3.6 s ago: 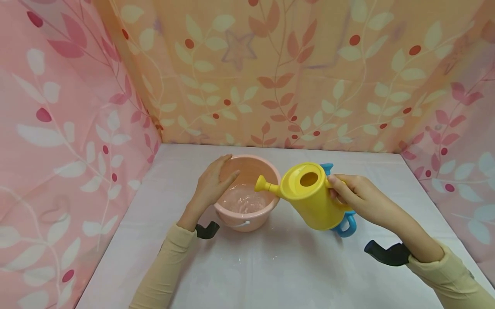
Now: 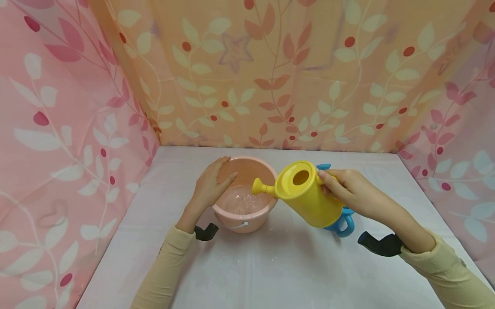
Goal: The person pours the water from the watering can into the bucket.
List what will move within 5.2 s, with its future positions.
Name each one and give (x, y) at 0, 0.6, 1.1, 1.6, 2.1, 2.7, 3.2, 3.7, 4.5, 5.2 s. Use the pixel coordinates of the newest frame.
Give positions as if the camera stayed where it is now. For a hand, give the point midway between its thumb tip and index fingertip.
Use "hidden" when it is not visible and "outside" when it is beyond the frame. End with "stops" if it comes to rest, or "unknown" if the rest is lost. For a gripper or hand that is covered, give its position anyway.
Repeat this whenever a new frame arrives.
right hand: (323, 188) (322, 187) (322, 186) (320, 184) (320, 178) (319, 177) (319, 177) (317, 180) stops

